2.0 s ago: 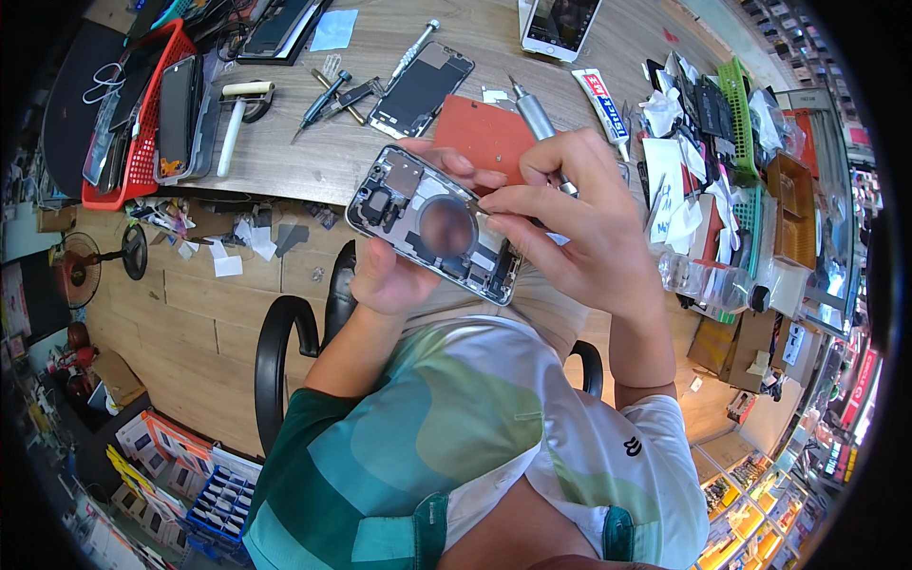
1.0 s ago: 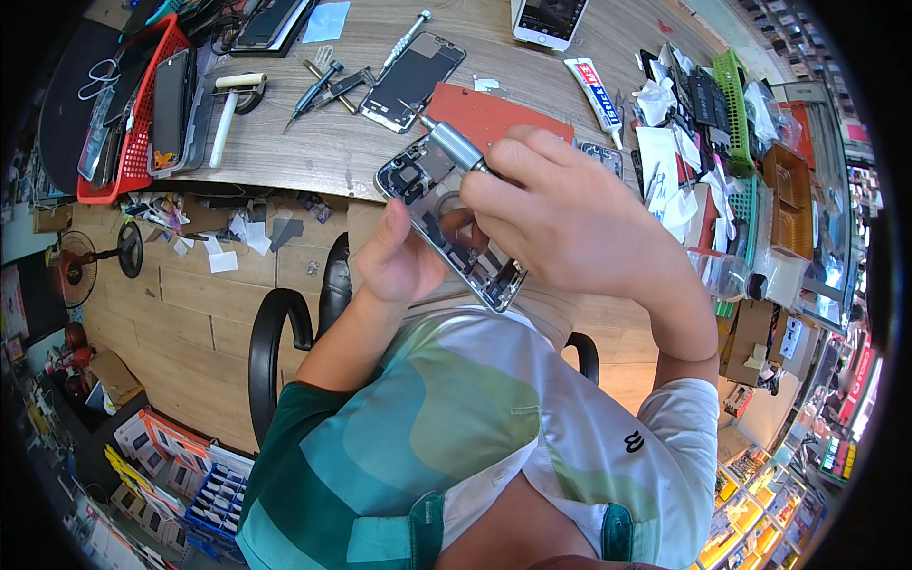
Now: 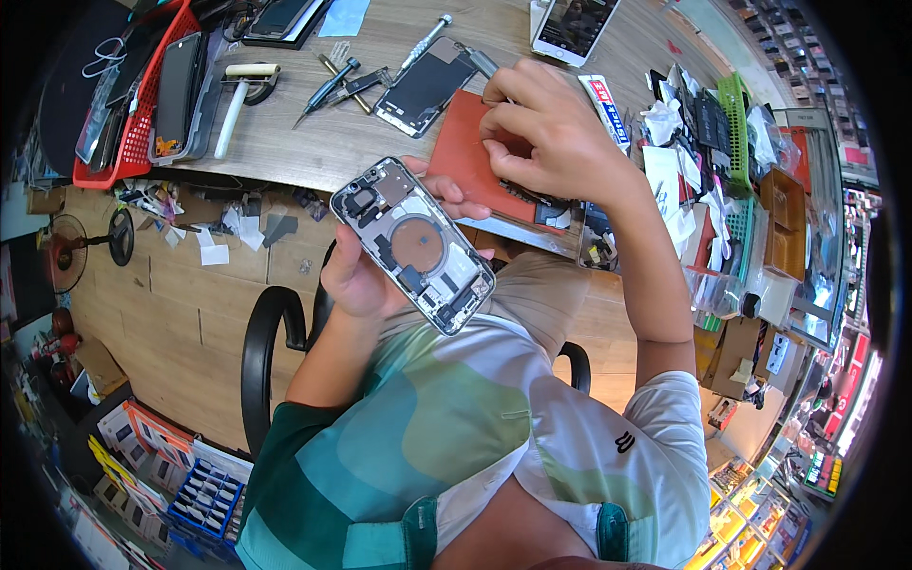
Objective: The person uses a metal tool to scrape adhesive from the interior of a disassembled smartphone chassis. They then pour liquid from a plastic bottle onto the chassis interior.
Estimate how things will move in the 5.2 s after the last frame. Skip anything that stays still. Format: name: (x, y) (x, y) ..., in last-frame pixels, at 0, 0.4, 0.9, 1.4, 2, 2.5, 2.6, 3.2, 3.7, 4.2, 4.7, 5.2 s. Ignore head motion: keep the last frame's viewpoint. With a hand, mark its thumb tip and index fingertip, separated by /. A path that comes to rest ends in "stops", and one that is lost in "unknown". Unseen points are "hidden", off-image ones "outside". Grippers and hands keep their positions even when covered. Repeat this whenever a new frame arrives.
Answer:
phone chassis with round copper coil: (413, 244) (408, 239) (410, 238) (435, 245) (504, 257) (533, 261) (529, 261) (520, 261) (519, 253) (516, 257) (514, 262) (514, 265)
silver-blue metal screwdriver tool: (484, 66) (485, 69) (495, 61) (617, 154) (616, 211) (592, 200) (583, 197) (554, 175) (610, 170) (576, 172) (554, 174) (547, 172)
left hand: (319, 226)/(426, 157) (313, 223)/(420, 152) (312, 225)/(419, 150) (304, 230)/(448, 132) (386, 268)/(516, 151) (523, 321)/(528, 172) (523, 324)/(522, 172) (530, 335)/(511, 176) (513, 316)/(510, 163) (508, 318)/(507, 165) (514, 330)/(500, 170) (517, 344)/(501, 176)
right hand: (505, 144)/(509, 137) (501, 143)/(504, 134) (503, 138)/(505, 126) (584, 245)/(583, 206) (571, 297)/(583, 258) (567, 291)/(572, 264) (564, 289)/(570, 262) (554, 277)/(560, 252) (598, 291)/(613, 268) (560, 268)/(565, 251) (542, 276)/(555, 251) (549, 274)/(554, 249)

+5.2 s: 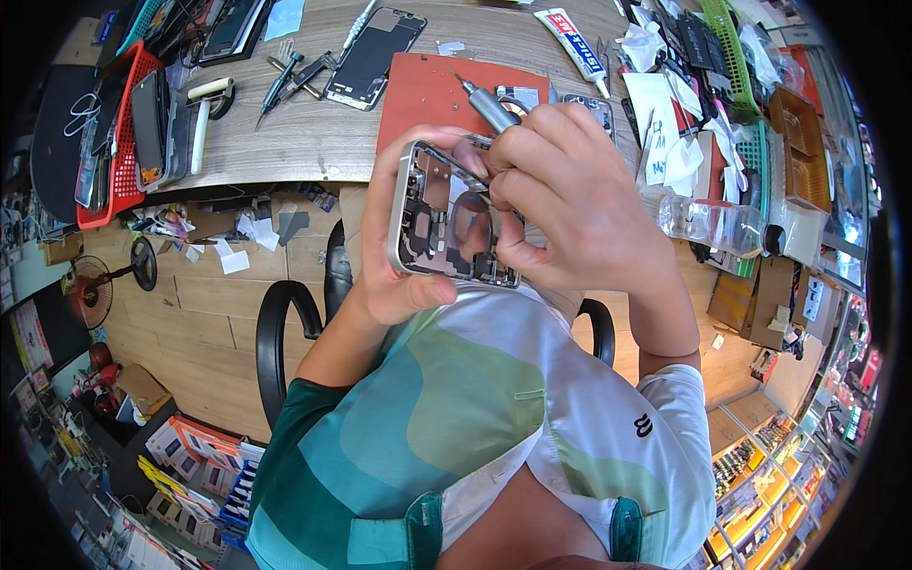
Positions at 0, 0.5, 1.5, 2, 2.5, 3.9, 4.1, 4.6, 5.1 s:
phone chassis with round copper coil: (456, 217) (429, 201) (403, 209) (434, 208) (408, 197) (435, 216) stops
silver-blue metal screwdriver tool: (493, 111) (507, 109) (681, 111) (635, 94) (644, 142) (557, 233) (558, 232) (569, 232) (566, 233)
left hand: (458, 303)/(439, 126) (426, 278)/(413, 110) (285, 271)/(374, 99) (386, 299)/(416, 102) (294, 247)/(387, 88) (300, 319)/(392, 103) (302, 323)/(396, 104) (319, 334)/(402, 107) (314, 330)/(401, 109)
right hand: (519, 223)/(516, 193) (543, 228)/(547, 209) (666, 117)/(676, 120) (578, 184)/(579, 154) (634, 234)/(629, 209) (582, 260)/(573, 236) (580, 257)/(574, 230) (565, 249)/(563, 215) (556, 248)/(558, 220)

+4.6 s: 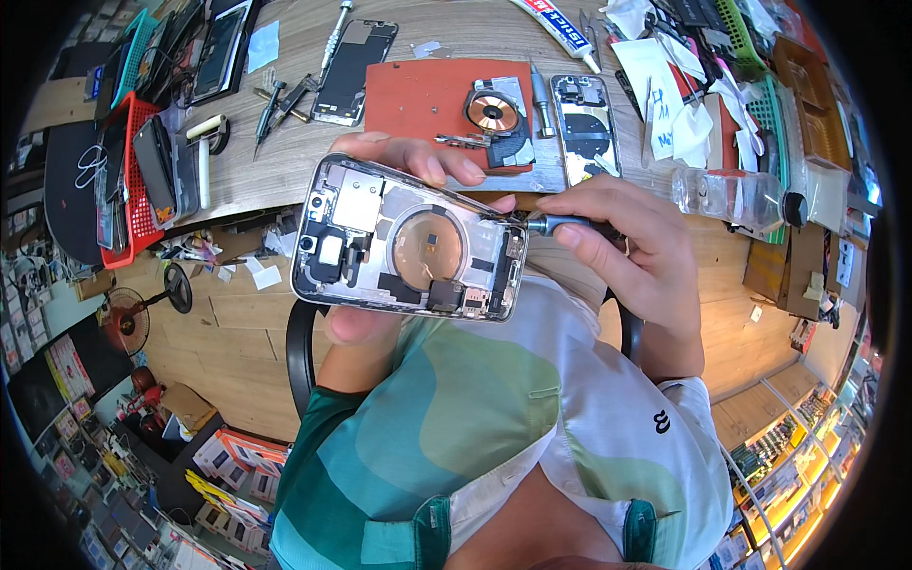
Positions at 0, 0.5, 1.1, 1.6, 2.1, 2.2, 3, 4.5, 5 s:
phone chassis with round copper coil: (412, 239) (408, 240) (403, 240) (400, 239) (399, 244) (399, 244) (401, 227) (388, 217) (395, 223)
silver-blue metal screwdriver tool: (564, 225) (561, 226) (556, 222) (557, 219) (558, 223) (558, 223) (557, 217) (562, 209) (547, 208)
left hand: (312, 354)/(359, 131) (307, 351)/(358, 133) (301, 350)/(354, 134) (305, 374)/(359, 126) (298, 370)/(363, 130) (296, 370)/(364, 129) (280, 297)/(358, 103) (271, 293)/(337, 105) (279, 309)/(343, 107)
right hand: (562, 243)/(556, 207) (552, 243)/(551, 213) (545, 240)/(544, 215) (540, 244)/(544, 210) (538, 248)/(549, 214) (539, 248)/(550, 215) (537, 239)/(545, 208) (548, 227)/(553, 204) (533, 228)/(542, 201)

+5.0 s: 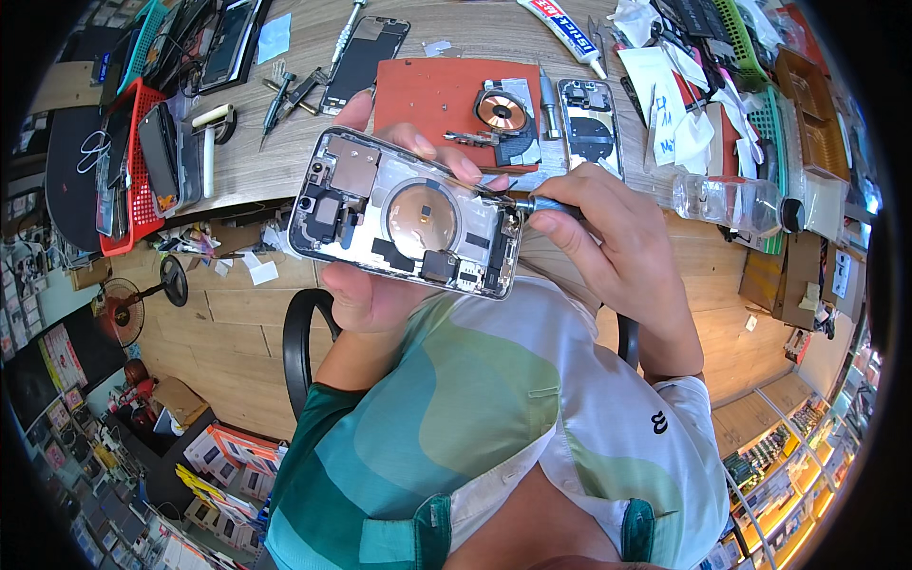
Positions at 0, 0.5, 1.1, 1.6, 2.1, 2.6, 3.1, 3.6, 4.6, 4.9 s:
phone chassis with round copper coil: (406, 214) (408, 216) (406, 219) (411, 221) (387, 207) (394, 211) (408, 221) (394, 204) (342, 128) (349, 113)
silver-blue metal screwdriver tool: (553, 207) (553, 208) (548, 207) (538, 212) (564, 230) (650, 195) (540, 280) (607, 256) (650, 120) (653, 108)
left hand: (286, 295)/(357, 98) (286, 302)/(359, 100) (291, 298)/(355, 105) (295, 303)/(357, 105) (273, 279)/(325, 105) (276, 278)/(338, 104) (322, 298)/(363, 110) (280, 265)/(336, 100) (274, 97)/(347, 83) (282, 68)/(324, 63)
right hand: (539, 226)/(548, 199) (543, 223)/(547, 198) (540, 221)/(541, 200) (548, 206)/(546, 204) (574, 220)/(567, 221) (642, 229)/(622, 190) (507, 310)/(485, 210) (577, 270)/(566, 199) (650, 128)/(642, 126) (643, 122)/(639, 120)

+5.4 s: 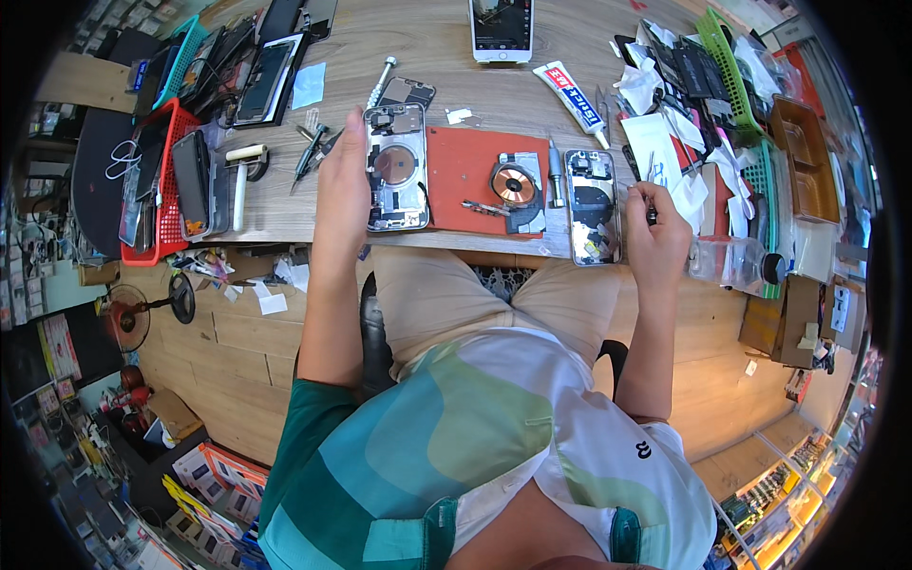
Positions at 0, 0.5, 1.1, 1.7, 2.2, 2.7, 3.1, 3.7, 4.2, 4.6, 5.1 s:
phone chassis with black pad and yellow tape: (591, 207) (591, 207) (591, 207) (592, 208) (594, 210) (606, 208) (630, 193) (574, 297) (554, 292) (561, 297) (551, 309)
silver-blue metal screwdriver tool: (650, 208) (648, 213) (644, 274) (642, 278) (646, 280) (658, 284) (691, 290) (703, 289) (698, 255) (685, 319) (618, 332)
left hand: (350, 112)/(372, 113) (329, 143)/(339, 131) (335, 156)/(342, 139) (376, 186)/(344, 140) (371, 193)/(342, 156) (314, 196)/(286, 167) (375, 261)/(389, 184) (562, 382)/(601, 205) (562, 364)/(572, 212) (576, 359)/(582, 212) (580, 361)/(575, 229)
right hand: (634, 189)/(638, 190) (633, 192)/(634, 191) (622, 250)/(627, 256) (617, 255)/(620, 252) (621, 257)/(623, 254) (637, 257)/(636, 251) (662, 259)/(663, 241) (650, 296)/(643, 274) (647, 246)/(637, 232) (621, 277)/(622, 250) (578, 287)/(567, 262)

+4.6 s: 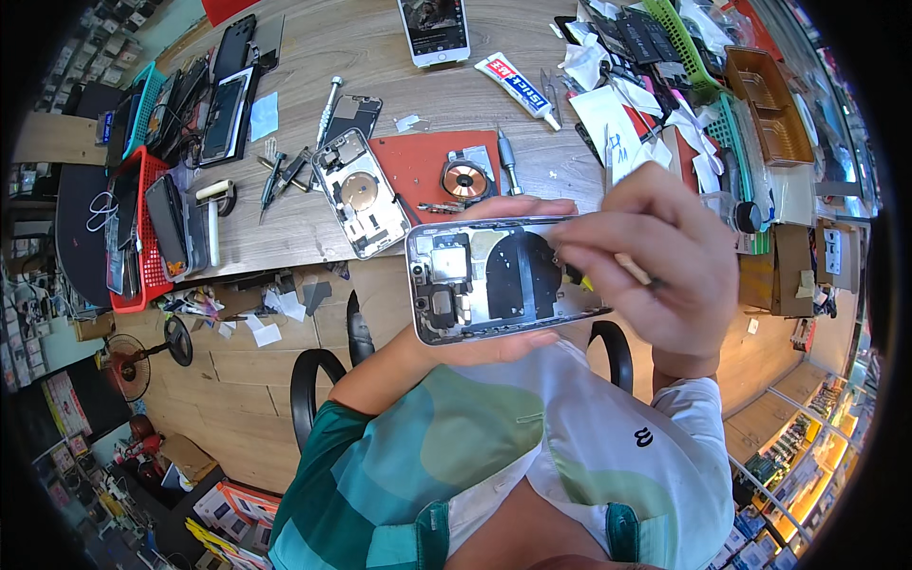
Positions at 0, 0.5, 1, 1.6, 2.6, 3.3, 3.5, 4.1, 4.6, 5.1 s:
phone chassis with black pad and yellow tape: (510, 279) (509, 294) (508, 296) (506, 291) (517, 285) (503, 271) (499, 274) (494, 283) (483, 287) (469, 255)
silver-blue metal screwdriver tool: (653, 284) (583, 308) (578, 310) (569, 293) (529, 260) (545, 252) (564, 251) (599, 262) hidden hidden
left hand: (549, 343)/(530, 194) (557, 345)/(527, 212) (560, 338)/(531, 217) (551, 341)/(522, 210) (545, 340)/(529, 232) (535, 336)/(507, 205) (530, 349)/(508, 206) (521, 361)/(512, 218) (512, 373)/(501, 213) (460, 315)/(503, 170)
right hand: (578, 252)/(572, 223) (537, 269)/(517, 245) (531, 268)/(517, 245) (521, 259)/(515, 244) (538, 264)/(509, 230) (540, 260)/(530, 242) (547, 265)/(545, 248) (569, 285)/(566, 268) (590, 300)/(588, 282) (597, 311)/(565, 252)

